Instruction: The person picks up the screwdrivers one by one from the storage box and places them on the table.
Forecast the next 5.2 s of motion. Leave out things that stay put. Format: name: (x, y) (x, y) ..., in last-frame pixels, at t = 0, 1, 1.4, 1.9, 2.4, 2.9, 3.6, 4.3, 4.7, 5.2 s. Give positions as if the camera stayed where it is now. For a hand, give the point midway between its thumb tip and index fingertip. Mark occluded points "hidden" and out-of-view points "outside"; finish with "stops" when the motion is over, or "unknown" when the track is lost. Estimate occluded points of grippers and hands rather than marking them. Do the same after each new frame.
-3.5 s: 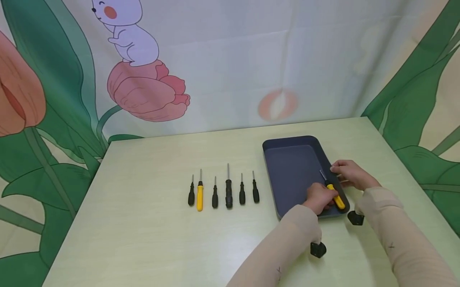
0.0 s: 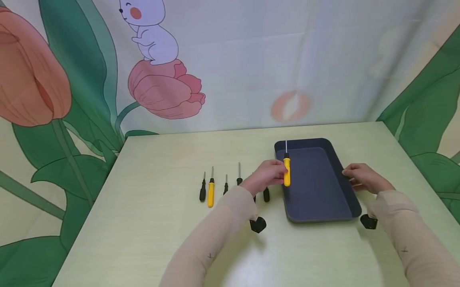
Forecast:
yellow-handled screwdriver: (287, 164) (246, 171) (232, 172) (215, 171) (202, 172) (194, 178) (194, 182) stops
left hand: (276, 167) (239, 173) (227, 173) (211, 172) (199, 173) (193, 178) (193, 181) stops

